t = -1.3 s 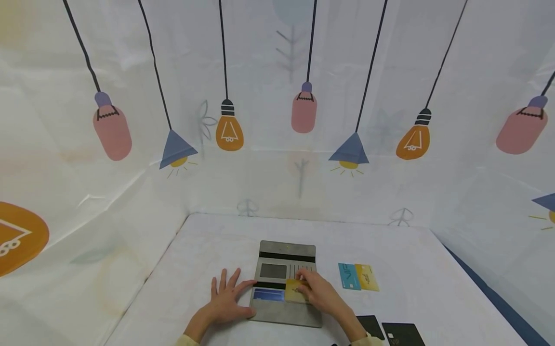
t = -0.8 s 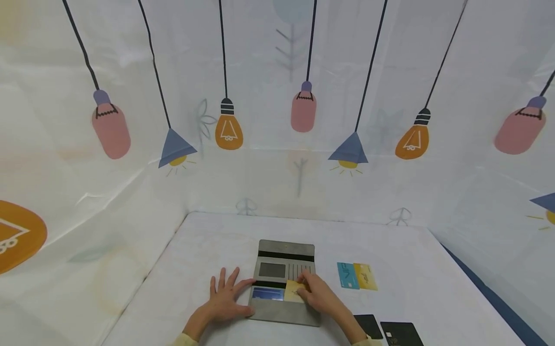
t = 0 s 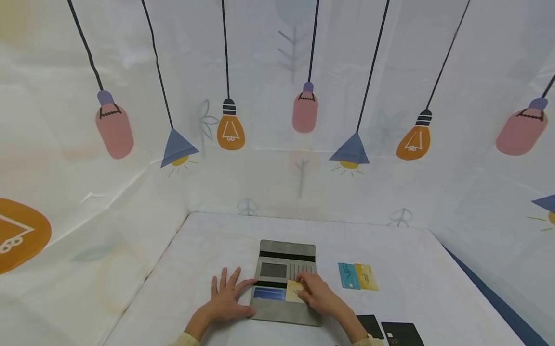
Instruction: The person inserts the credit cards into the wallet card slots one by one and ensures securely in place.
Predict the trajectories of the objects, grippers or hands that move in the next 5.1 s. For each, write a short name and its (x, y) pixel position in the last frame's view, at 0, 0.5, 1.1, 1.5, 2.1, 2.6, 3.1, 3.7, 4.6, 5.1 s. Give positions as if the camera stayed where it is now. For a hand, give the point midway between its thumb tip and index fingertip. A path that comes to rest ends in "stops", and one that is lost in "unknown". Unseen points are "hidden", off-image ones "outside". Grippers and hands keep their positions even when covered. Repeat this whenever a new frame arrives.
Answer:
right hand: (296, 292) (297, 292) (297, 290) (296, 293) (297, 293) (293, 306) (293, 309) stops

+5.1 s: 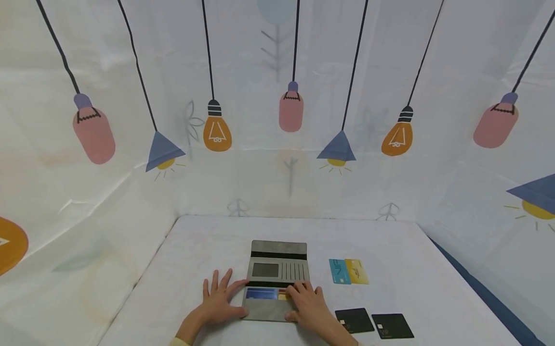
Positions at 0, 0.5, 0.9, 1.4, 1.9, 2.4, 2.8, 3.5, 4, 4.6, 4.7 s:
right hand: (285, 312) (284, 317) (283, 314) (285, 315) (316, 282) (341, 268) (347, 277) stops

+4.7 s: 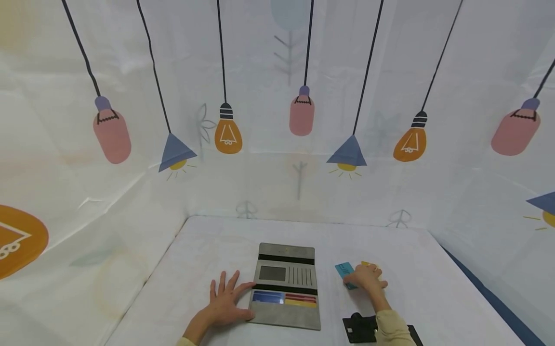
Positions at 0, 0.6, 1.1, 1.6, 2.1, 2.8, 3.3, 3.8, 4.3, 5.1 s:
teal credit card: (346, 274) (345, 272) (343, 275) (336, 271) (329, 271) (316, 272) (306, 272) (302, 272) stops
right hand: (354, 284) (355, 280) (354, 275) (348, 271) (337, 268) (319, 267) (310, 267) (303, 268) (298, 277) (297, 279)

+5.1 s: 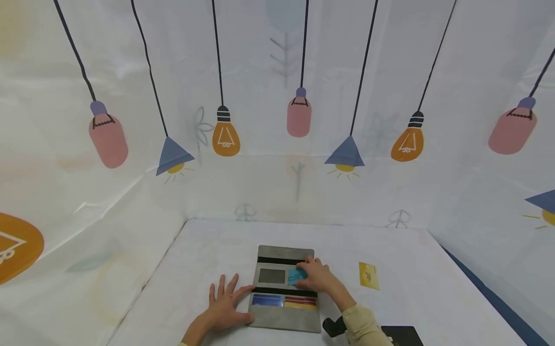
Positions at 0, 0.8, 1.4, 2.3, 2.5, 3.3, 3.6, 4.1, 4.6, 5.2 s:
teal credit card: (297, 276) (294, 277) (296, 277) (289, 276) (289, 276) (276, 276) stops
right hand: (296, 281) (292, 282) (305, 284) (298, 283) (297, 282) (279, 277) (286, 276) stops

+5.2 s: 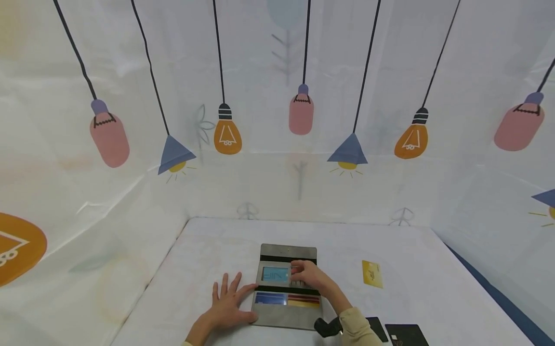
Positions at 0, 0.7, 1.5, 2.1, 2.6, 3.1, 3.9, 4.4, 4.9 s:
right hand: (291, 275) (291, 273) (312, 269) (353, 268) (377, 279) (393, 282) (391, 278) (384, 279) (373, 276)

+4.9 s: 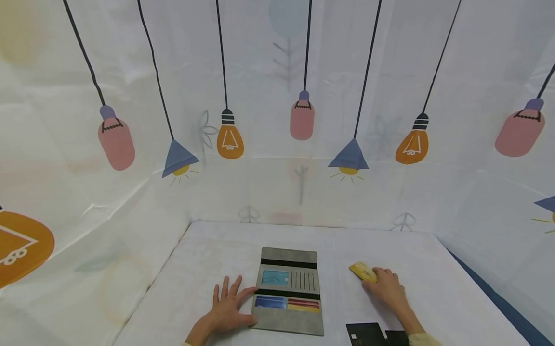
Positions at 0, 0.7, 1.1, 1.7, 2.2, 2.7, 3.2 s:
gold credit card: (363, 273) (333, 267) (320, 267) (309, 271) (308, 273) (307, 276) (304, 283)
right hand: (373, 281) (338, 276) (325, 277) (312, 282) (311, 285) (311, 289) (308, 295)

